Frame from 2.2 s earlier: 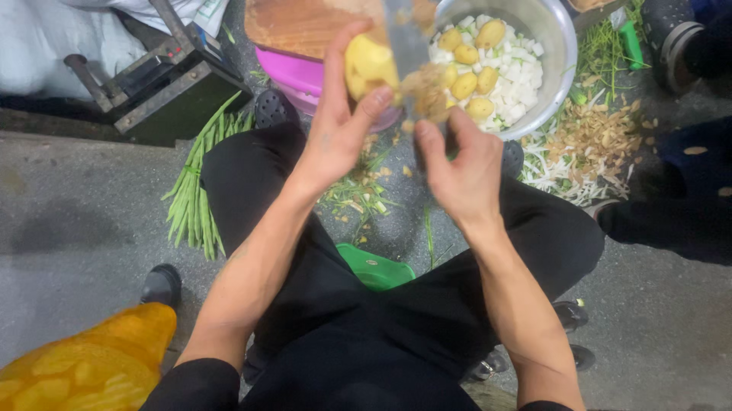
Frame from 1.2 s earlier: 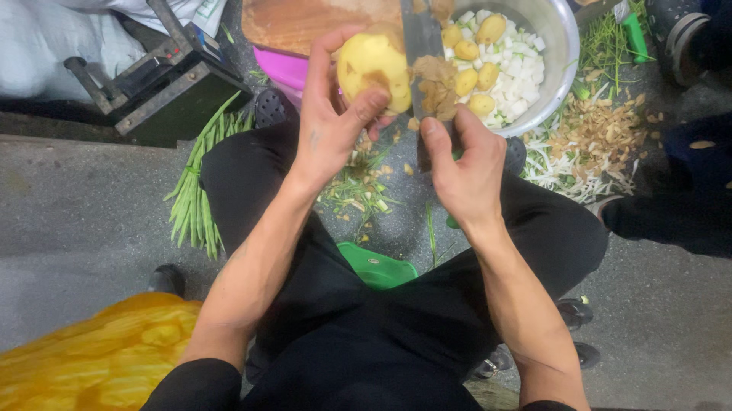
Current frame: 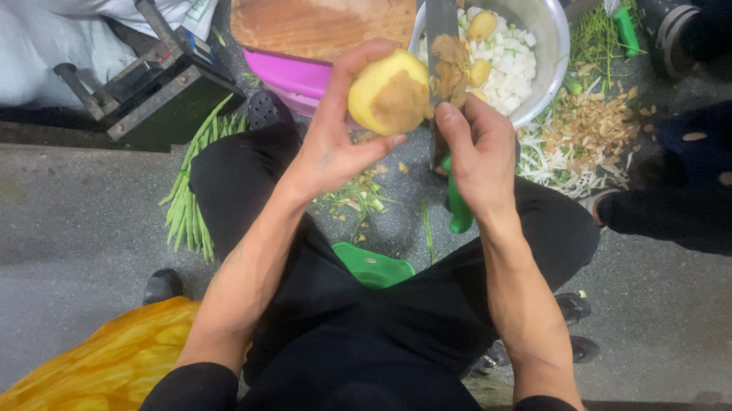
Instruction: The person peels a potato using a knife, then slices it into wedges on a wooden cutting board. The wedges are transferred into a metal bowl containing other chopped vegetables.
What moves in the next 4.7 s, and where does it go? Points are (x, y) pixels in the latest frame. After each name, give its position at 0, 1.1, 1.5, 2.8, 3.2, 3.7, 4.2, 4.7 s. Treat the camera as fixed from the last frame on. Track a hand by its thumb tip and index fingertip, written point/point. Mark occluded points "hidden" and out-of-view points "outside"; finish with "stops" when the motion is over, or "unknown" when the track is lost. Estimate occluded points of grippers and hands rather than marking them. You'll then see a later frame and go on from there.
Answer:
large peeled potato: (390, 92) (356, 55) (347, 56) (369, 71) (388, 85) (388, 82) (385, 87) (367, 75)
green-handled knife: (448, 100) (415, 99) (404, 101) (422, 99) (424, 98) (447, 101) (446, 101) (428, 100)
left hand: (397, 142)/(382, 57) (386, 104)/(339, 24) (380, 102)/(338, 21) (396, 110)/(359, 33) (404, 119)/(384, 40) (407, 137)/(376, 49) (401, 142)/(374, 59) (390, 123)/(352, 43)
right hand: (445, 107)/(436, 123) (417, 135)/(426, 147) (410, 139)/(425, 146) (421, 121)/(425, 139) (423, 126)/(428, 143) (445, 112)/(441, 132) (445, 112)/(438, 129) (424, 125)/(431, 145)

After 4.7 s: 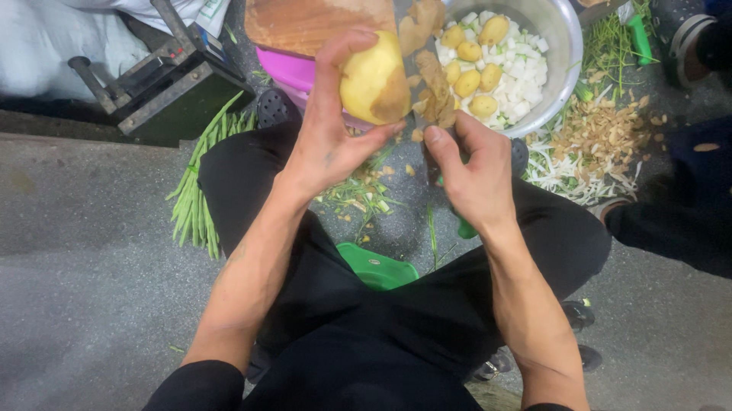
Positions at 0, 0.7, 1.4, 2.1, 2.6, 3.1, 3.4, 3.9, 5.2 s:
large peeled potato: (375, 80) (388, 92) (385, 100) (368, 83) (384, 116) (362, 81) (374, 92) (380, 95) (381, 87)
green-handled knife: (435, 105) (447, 100) (439, 101) (434, 101) (436, 103) (405, 122) (434, 105) (437, 103) (431, 101)
left hand: (397, 127)/(361, 48) (398, 137)/(376, 59) (396, 143)/(381, 70) (378, 136)/(360, 54) (384, 158)/(386, 81) (377, 128)/(350, 44) (394, 140)/(365, 55) (398, 145)/(375, 54) (399, 130)/(373, 47)
right hand: (431, 130)/(437, 150) (448, 122)/(456, 146) (441, 129)/(452, 149) (436, 133)/(455, 149) (434, 131)/(448, 146) (413, 156)/(441, 159) (436, 131)/(447, 135) (435, 125)/(439, 143) (431, 123)/(438, 143)

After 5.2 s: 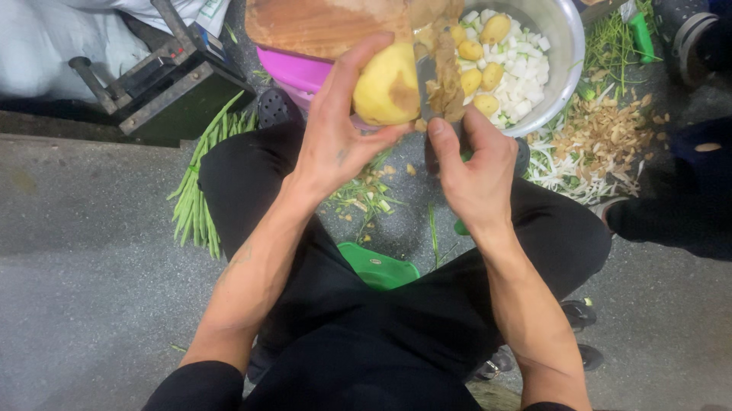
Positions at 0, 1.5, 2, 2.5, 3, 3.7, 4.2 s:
large peeled potato: (388, 86) (383, 81) (351, 51) (401, 97) (376, 85) (389, 91) (376, 89)
green-handled knife: (438, 100) (436, 100) (393, 121) (457, 100) (424, 105) (442, 95) (431, 103)
left hand: (405, 130)/(380, 45) (402, 116)/(369, 42) (368, 87)/(317, 15) (402, 134)/(396, 59) (393, 120)/(370, 44) (409, 132)/(388, 51) (400, 127)/(373, 43)
right hand: (438, 122)/(445, 143) (430, 123)/(451, 142) (399, 159)/(424, 166) (449, 117)/(468, 139) (420, 132)/(443, 145) (440, 122)/(468, 143) (429, 133)/(453, 148)

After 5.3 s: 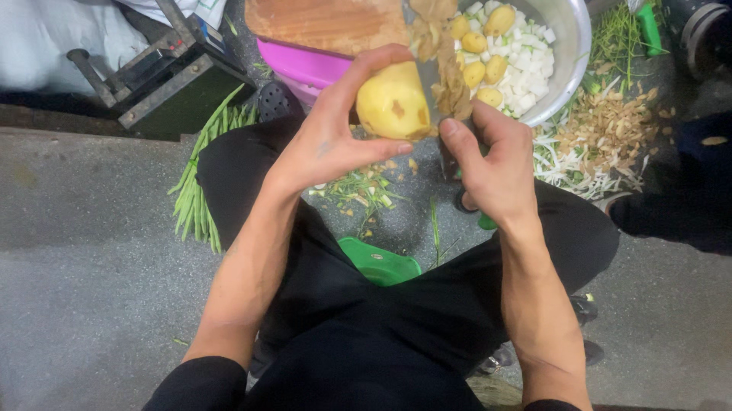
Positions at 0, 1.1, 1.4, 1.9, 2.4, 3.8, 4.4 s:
large peeled potato: (393, 100) (361, 56) (350, 57) (345, 54) (377, 79) (350, 49) (369, 66)
green-handled knife: (447, 97) (436, 94) (427, 99) (422, 99) (434, 95) (419, 104) (427, 98)
left hand: (405, 154)/(404, 61) (315, 48)/(347, 15) (319, 51)/(339, 17) (327, 62)/(330, 9) (351, 85)/(369, 39) (296, 39)/(334, 10) (323, 56)/(357, 26)
right hand: (449, 125)/(447, 131) (452, 126)/(452, 144) (428, 125)/(449, 142) (422, 124)/(440, 139) (431, 115)/(428, 120) (424, 135)/(432, 146) (425, 120)/(424, 123)

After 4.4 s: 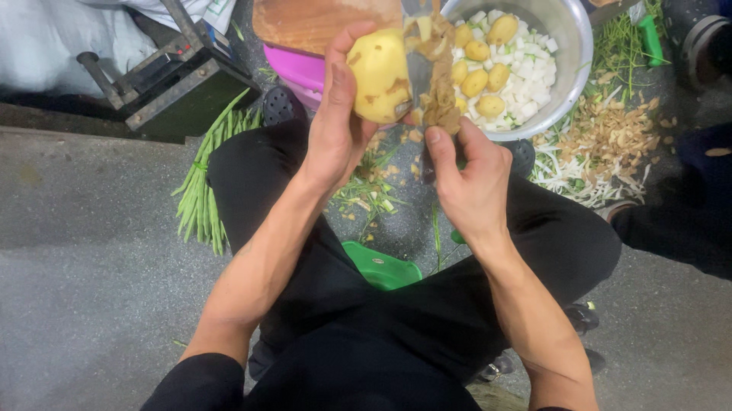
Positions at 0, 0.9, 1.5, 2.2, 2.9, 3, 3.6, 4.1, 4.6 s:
large peeled potato: (380, 75) (373, 69) (381, 71) (368, 49) (429, 255) (435, 266) (447, 257) (400, 137) (357, 115)
green-handled knife: (436, 107) (433, 106) (434, 107) (476, 101) (436, 197) (436, 205) (481, 269) (500, 250) (424, 133)
left hand: (334, 65)/(369, 36) (325, 59)/(359, 25) (335, 61)/(369, 32) (320, 50)/(388, 35) (417, 296)/(446, 239) (417, 305)/(452, 251) (431, 291)/(464, 233) (377, 148)/(392, 98) (296, 90)/(365, 81)
right hand: (434, 129)/(433, 132) (433, 129)/(449, 149) (430, 129)/(432, 145) (473, 126)/(462, 128) (435, 227)/(430, 203) (441, 246)/(429, 221) (479, 282)/(463, 259) (509, 269)/(496, 253) (436, 178)/(442, 173)

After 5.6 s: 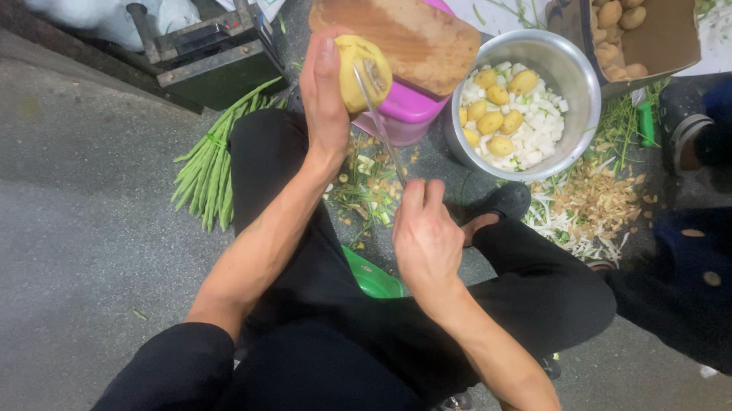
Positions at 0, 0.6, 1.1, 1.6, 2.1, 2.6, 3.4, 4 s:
large peeled potato: (361, 73) (371, 79) (360, 73) (350, 91) (376, 125) (399, 142) (390, 98) (399, 107)
green-handled knife: (396, 166) (394, 144) (389, 140) (411, 172) (415, 162) (417, 154) (412, 149) (411, 131)
left hand: (321, 47)/(351, 41) (328, 50)/(356, 48) (318, 46)/(347, 38) (307, 42)/(369, 51) (350, 70)/(406, 86) (378, 90)/(429, 116) (346, 66)/(386, 65) (363, 75)/(392, 72)
right hand: (405, 203)/(414, 193) (405, 187)/(413, 182) (398, 182)/(409, 169) (409, 205)/(420, 199) (406, 203)/(421, 188) (406, 194)/(415, 183) (413, 184)/(418, 178) (410, 172)/(419, 170)

